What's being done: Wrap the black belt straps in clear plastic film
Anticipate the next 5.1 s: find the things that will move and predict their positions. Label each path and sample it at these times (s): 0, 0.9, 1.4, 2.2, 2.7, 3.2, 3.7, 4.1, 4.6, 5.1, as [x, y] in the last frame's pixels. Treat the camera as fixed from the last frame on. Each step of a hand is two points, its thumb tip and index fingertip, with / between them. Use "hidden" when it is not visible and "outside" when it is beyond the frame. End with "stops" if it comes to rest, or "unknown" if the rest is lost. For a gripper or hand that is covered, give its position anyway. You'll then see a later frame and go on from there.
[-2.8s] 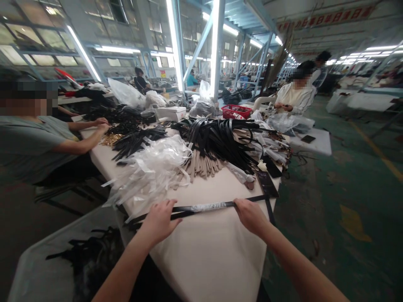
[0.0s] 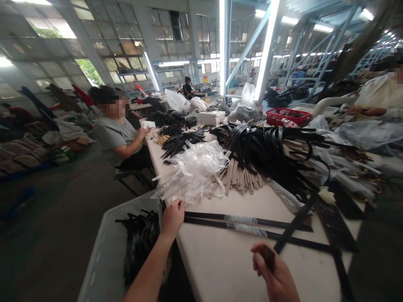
black belt strap: [296, 222] [289, 270] [311, 301] [290, 281] outside outside outside [284, 288] [290, 281] [293, 283]
clear plastic film sleeve: [179, 198] [231, 246] [240, 259] [228, 236] [209, 236] [196, 233] [227, 255] [237, 261] [236, 258] [237, 254]
left hand: [185, 202]/[185, 205] [222, 220]/[222, 219] [217, 205]/[217, 205] [227, 230]/[226, 227] [176, 191]/[174, 188] [170, 182]/[170, 181] [198, 221]/[196, 211] [231, 263]/[240, 257] [238, 263]/[239, 263] [249, 275]/[254, 280]
right hand: [256, 254]/[252, 255] [239, 277]/[236, 270] outside [235, 269]/[235, 273] outside outside [256, 278]/[255, 277] [265, 279]/[261, 270] [274, 274]/[269, 265] [277, 275]/[274, 253]

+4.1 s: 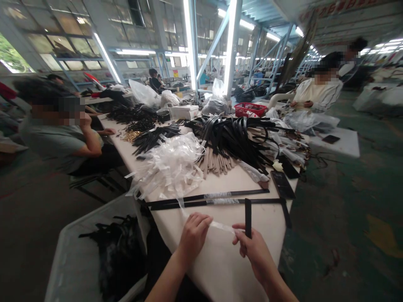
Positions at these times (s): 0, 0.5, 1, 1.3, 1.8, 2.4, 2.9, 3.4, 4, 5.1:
black belt strap: [249, 231] [253, 226] [254, 225] [238, 226] [247, 226] [261, 220] [249, 221] [248, 223] [240, 231] [261, 255]
clear plastic film sleeve: [214, 224] [213, 222] [214, 217] [216, 216] [213, 217] [202, 218] [198, 204] [210, 214] [202, 210] [201, 221]
left hand: [210, 227]/[216, 220] [215, 225]/[216, 225] [224, 229]/[227, 231] [229, 233]/[233, 236] [219, 234]/[219, 233] [172, 212]/[168, 216] [157, 176]/[157, 175] [235, 228]/[238, 233] [218, 213]/[218, 213] [229, 237]/[230, 248]
right hand: [235, 229]/[233, 226] [242, 224]/[239, 221] [243, 222]/[242, 210] [230, 236]/[227, 233] [239, 237]/[239, 236] [251, 224]/[253, 227] [242, 226]/[242, 228] [237, 222]/[239, 231] [239, 233]/[233, 245] [244, 243]/[253, 265]

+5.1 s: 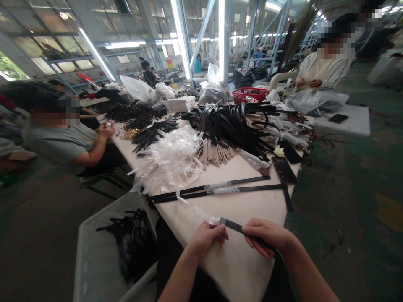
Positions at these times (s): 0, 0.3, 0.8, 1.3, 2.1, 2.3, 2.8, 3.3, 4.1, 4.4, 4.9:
black belt strap: [258, 240] [260, 244] [260, 246] [257, 244] [240, 224] [246, 225] [248, 231] [247, 226] [267, 230] [268, 219] [234, 218]
clear plastic film sleeve: [198, 211] [198, 210] [198, 207] [188, 215] [185, 209] [180, 221] [187, 221] [178, 225] [212, 224] [223, 219] [205, 209]
left hand: [226, 224]/[228, 235] [233, 246]/[231, 249] [229, 225]/[224, 226] [223, 220]/[220, 223] [215, 218]/[216, 212] [213, 217]/[213, 219] [223, 225]/[223, 225] [211, 225]/[211, 224] [269, 232]/[275, 218] [227, 221]/[229, 221] [213, 221]/[209, 213]
right hand: [241, 229]/[250, 249] [237, 227]/[245, 246] [234, 230]/[243, 249] [233, 231]/[237, 241] [237, 227]/[240, 236] [249, 227]/[253, 238] [243, 231]/[248, 240] [249, 227]/[254, 235] [266, 231]/[274, 238] [274, 227]/[266, 213] [236, 218]/[238, 229]

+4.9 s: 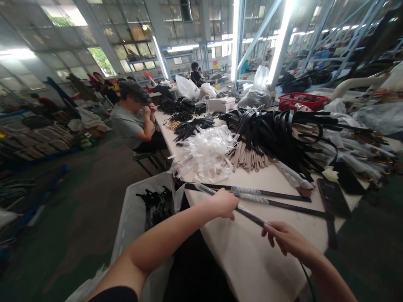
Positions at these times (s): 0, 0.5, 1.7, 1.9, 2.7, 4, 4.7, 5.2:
black belt strap: [246, 190] [246, 190] [246, 190] [246, 190] [246, 190] [244, 187] [244, 199] [247, 198]
black belt strap: [252, 198] [252, 198] [252, 198] [252, 198] [252, 198] [248, 193] [247, 205] [249, 204]
black belt strap: [261, 223] [262, 228] [266, 228] [265, 221] [254, 217] [250, 196] [250, 207] [248, 205]
clear plastic film sleeve: [232, 205] [222, 206] [229, 211] [239, 212] [239, 211] [250, 196] [250, 207] [248, 205]
left hand: [238, 218]/[235, 209] [250, 218]/[246, 218] [252, 224]/[251, 220] [243, 217]/[244, 214] [222, 204]/[221, 196] [190, 183]/[187, 180] [224, 203]/[229, 194] [215, 178]/[217, 177]
right hand: [263, 224]/[262, 235] [265, 231]/[267, 241] [269, 229]/[273, 238] [274, 228]/[280, 238] [276, 222]/[279, 225] [291, 207]/[282, 189] [260, 178]/[259, 174] [224, 168]/[225, 171]

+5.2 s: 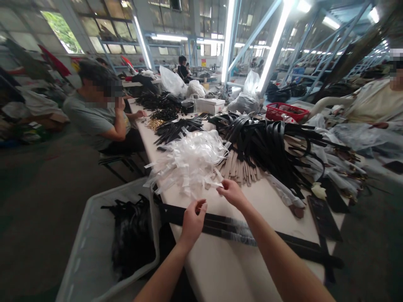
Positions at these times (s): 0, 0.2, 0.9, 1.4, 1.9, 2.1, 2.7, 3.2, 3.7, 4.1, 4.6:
clear plastic film sleeve: [215, 185] [224, 207] [227, 225] [215, 216] [213, 217] [213, 219] [211, 197] [222, 207] [220, 212] [216, 217] [218, 220]
black belt strap: hidden hidden hidden hidden hidden hidden hidden hidden [254, 156] [250, 154] [276, 215]
left hand: [208, 204]/[209, 202] [219, 198]/[223, 201] [201, 191]/[205, 196] [174, 188]/[178, 195] [171, 192]/[175, 192] [166, 192]/[169, 192] [171, 162]/[170, 167] [234, 222]/[233, 226] [248, 235]/[249, 244] [244, 234]/[243, 239] [247, 242]/[246, 244]
right hand: [218, 188]/[219, 191] [225, 212]/[229, 216] [259, 255]/[262, 269] [279, 252]/[271, 257] [282, 249]/[277, 249] [282, 247]/[278, 249] [270, 236]/[267, 238] [265, 234]/[262, 237] [256, 167]/[255, 170] [251, 161]/[254, 161] [294, 266]/[286, 254]

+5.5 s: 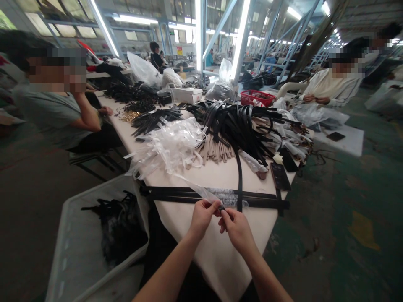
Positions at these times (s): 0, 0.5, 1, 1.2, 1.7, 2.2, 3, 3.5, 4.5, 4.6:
clear plastic film sleeve: [198, 189] [194, 187] [194, 191] [190, 195] [191, 194] [181, 199] [180, 207] [195, 198] [192, 202] [192, 202]
black belt strap: [240, 197] [241, 208] [247, 228] [243, 228] [243, 220] [239, 217] [227, 225] [236, 220] [234, 227] [237, 227]
left hand: [221, 203]/[221, 207] [217, 206]/[216, 212] [217, 210]/[216, 216] [219, 212]/[218, 221] [221, 209]/[220, 208] [223, 208]/[217, 210] [221, 217]/[218, 217] [216, 220]/[221, 215] [230, 226]/[231, 218] [223, 219]/[223, 212]
right hand: [221, 209]/[218, 219] [222, 220]/[221, 232] [228, 224]/[232, 233] [230, 224]/[234, 238] [237, 220]/[240, 229] [237, 218]/[240, 228] [226, 225]/[228, 234] [235, 226]/[232, 215] [231, 227]/[236, 239] [232, 228]/[236, 237]

